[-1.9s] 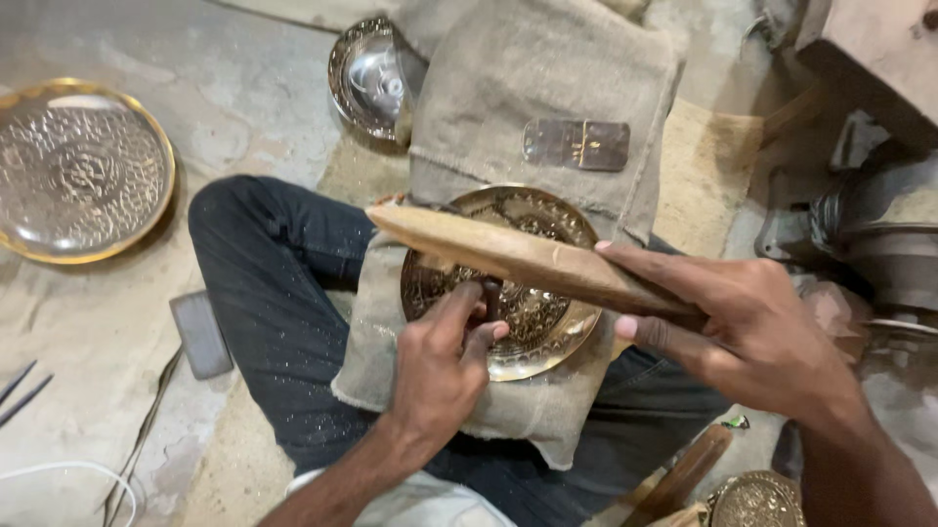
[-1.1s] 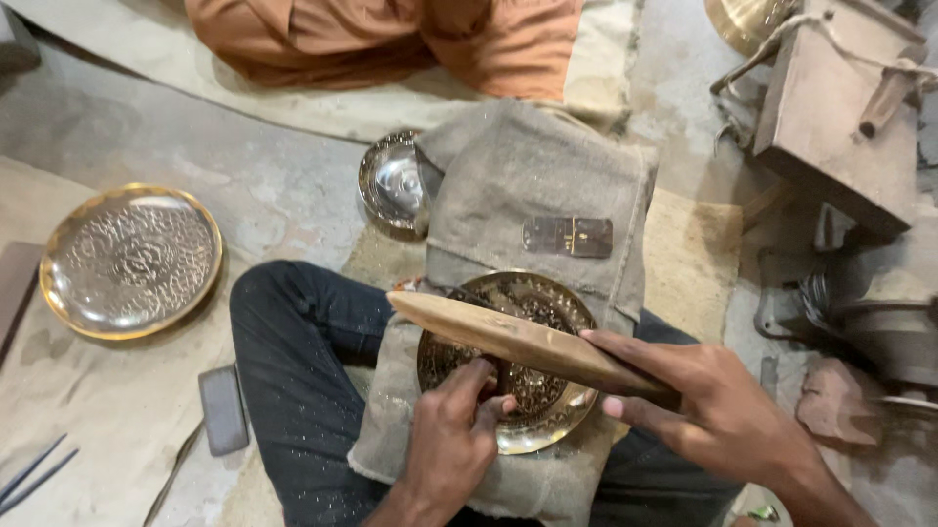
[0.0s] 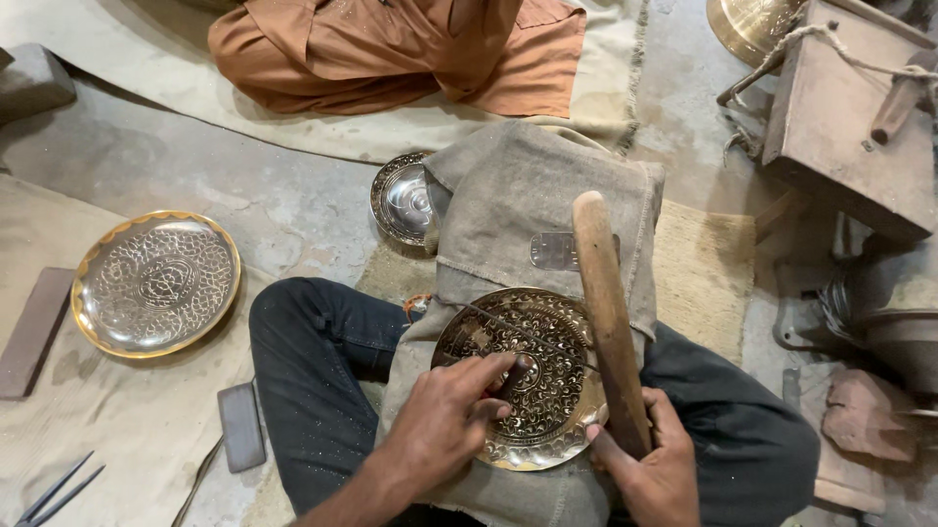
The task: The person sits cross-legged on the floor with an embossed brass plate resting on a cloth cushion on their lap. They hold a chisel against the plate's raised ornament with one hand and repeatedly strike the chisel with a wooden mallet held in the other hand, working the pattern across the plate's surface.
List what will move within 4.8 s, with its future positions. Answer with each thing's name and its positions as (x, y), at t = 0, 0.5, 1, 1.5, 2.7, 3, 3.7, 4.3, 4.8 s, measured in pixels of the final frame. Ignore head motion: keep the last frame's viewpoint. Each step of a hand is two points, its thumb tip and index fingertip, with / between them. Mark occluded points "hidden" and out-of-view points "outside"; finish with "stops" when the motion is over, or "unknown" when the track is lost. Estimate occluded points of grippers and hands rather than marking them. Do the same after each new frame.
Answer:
long wooden mallet stick: (610, 325) (609, 336) (617, 326) (640, 302) (568, 363) (609, 323) (588, 360) (683, 351) (623, 363)
small metal chisel: (511, 373) (507, 372) (503, 365) (520, 381) (507, 377) (522, 376) (520, 379) (542, 407) (538, 398)
left hand: (507, 406)/(517, 363) (510, 407)/(515, 354) (499, 399)/(505, 343) (492, 411)/(528, 358) (497, 398)/(523, 368) (497, 401)/(521, 357) (501, 404)/(525, 356) (498, 412)/(555, 383) (516, 421)/(547, 378)
right hand: (589, 429)/(613, 406) (612, 434)/(634, 398) (632, 443)/(664, 396) (667, 439)/(693, 376) (626, 456)/(620, 389) (662, 435)/(683, 371) (653, 444)/(665, 384) (677, 472)/(710, 417) (632, 484)/(651, 426)

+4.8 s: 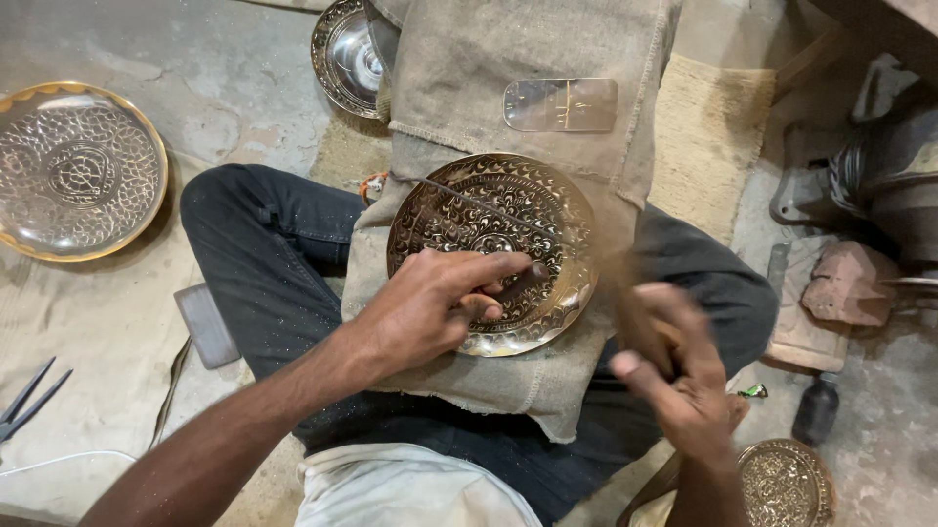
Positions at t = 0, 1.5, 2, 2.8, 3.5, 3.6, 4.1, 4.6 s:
long wooden mallet stick: (616, 242) (600, 238) (632, 144) (561, 232) (709, 137) (570, 234) (571, 241) (593, 224)
left hand: (497, 308)/(530, 260) (491, 303)/(508, 248) (464, 304)/(509, 243) (471, 298)/(512, 246) (492, 295)/(519, 245) stops
right hand: (617, 362)/(641, 305) (646, 346)/(677, 277) (671, 278)/(699, 195) (618, 317)/(618, 253) (719, 285)/(749, 214) (635, 321)/(622, 281) (668, 302)/(687, 235) (662, 328)/(673, 270)

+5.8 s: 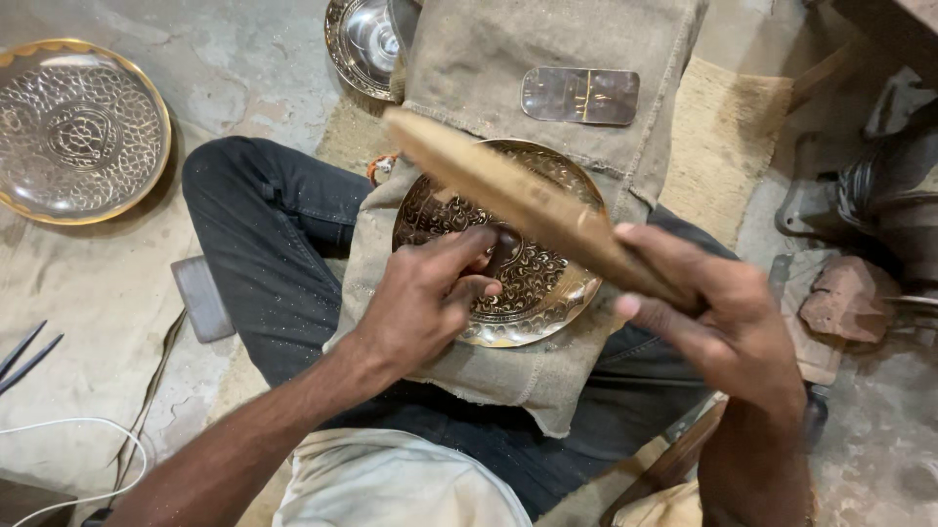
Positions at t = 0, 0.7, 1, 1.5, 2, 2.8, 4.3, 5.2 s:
long wooden mallet stick: (542, 212) (591, 209) (544, 232) (600, 161) (587, 183) (616, 181) (605, 181) (606, 184)
small metal chisel: (500, 253) (505, 251) (502, 256) (512, 245) (511, 247) (512, 241) (508, 233) (499, 235)
left hand: (495, 274)/(509, 232) (493, 283)/(505, 231) (496, 276)/(505, 257) (494, 277)/(512, 225) (496, 274)/(512, 224) (492, 259)/(521, 223) (498, 265)/(516, 227) (493, 268)/(504, 226)
right hand: (618, 310)/(619, 238) (647, 304)/(658, 236) (632, 330)/(629, 265) (662, 293)/(688, 222) (646, 302)/(665, 236) (644, 296)/(682, 217) (576, 274)/(613, 249) (568, 276)/(596, 250)

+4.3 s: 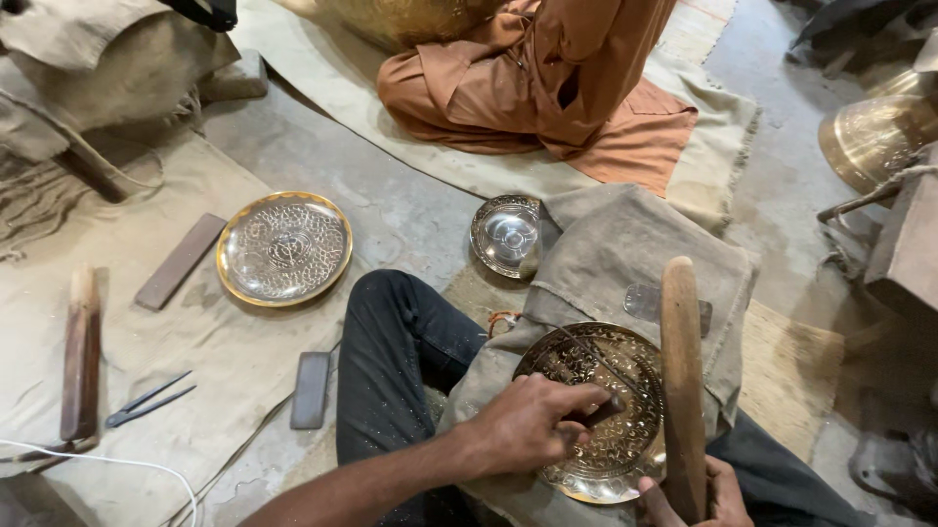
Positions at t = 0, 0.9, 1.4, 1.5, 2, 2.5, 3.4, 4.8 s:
long wooden mallet stick: (682, 392) (681, 396) (755, 406) (738, 409) (724, 409) (714, 399) (694, 425) (652, 405)
right hand: (647, 476)/(686, 460) (637, 476)/(667, 457) (675, 470)/(725, 471) (660, 480)/(695, 455) (654, 487)/(675, 475) (664, 480)/(711, 467) outside/(756, 476) (702, 523)/(712, 444)

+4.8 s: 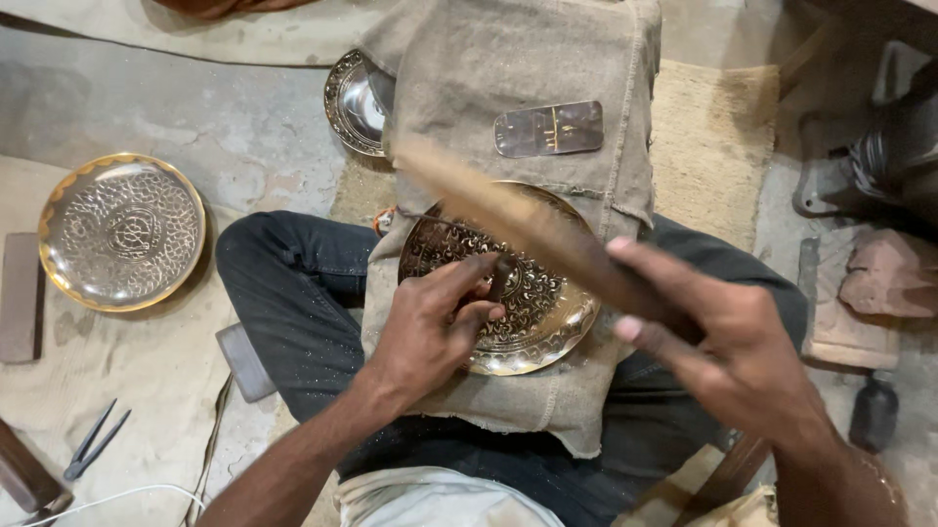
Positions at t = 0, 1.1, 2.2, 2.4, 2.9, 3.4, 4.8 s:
long wooden mallet stick: (548, 239) (585, 229) (578, 182) (538, 240) (561, 227) (547, 268) (561, 263)
left hand: (495, 302)/(504, 258) (496, 307)/(502, 257) (490, 307)/(498, 259) (488, 305)/(499, 266) (487, 306)/(500, 262) (488, 307)/(495, 283) (495, 313)/(509, 266)
right hand: (621, 334)/(616, 254) (630, 337)/(639, 251) (655, 295)/(660, 214) (625, 332)/(612, 256) (626, 327)/(629, 252) (627, 365)/(622, 288) (617, 363)/(620, 293)

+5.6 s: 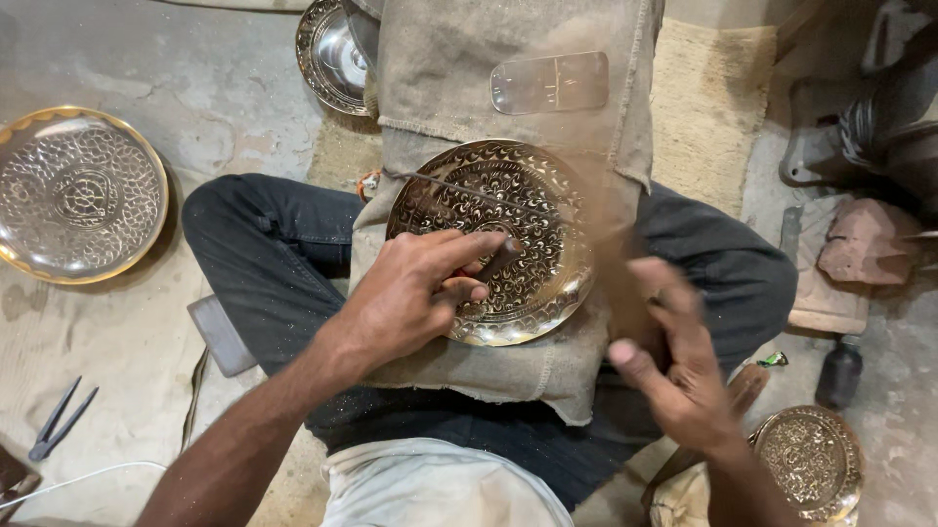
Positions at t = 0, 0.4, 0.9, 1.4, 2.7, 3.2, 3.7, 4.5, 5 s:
long wooden mallet stick: (608, 227) (548, 256) (624, 198) (612, 227) (555, 195) (565, 168) (619, 138) (643, 134) (584, 172)
small metal chisel: (500, 259) (497, 262) (500, 258) (500, 257) (502, 237) (507, 233) (508, 234) (502, 228) (504, 227)
left hand: (487, 289)/(506, 234) (482, 288)/(498, 257) (489, 286)/(506, 231) (493, 287)/(509, 232) (494, 257)/(513, 219) (490, 256)/(509, 207) (494, 256)/(511, 211) (483, 247)/(513, 209) (485, 247)/(510, 204)
right hand: (622, 349)/(641, 277) (607, 360)/(621, 284) (652, 296)/(681, 222) (642, 333)/(665, 264) (631, 282)/(635, 205) (658, 276)/(667, 203) (682, 261)/(705, 194) (671, 257)/(719, 176) (631, 282)/(656, 203)

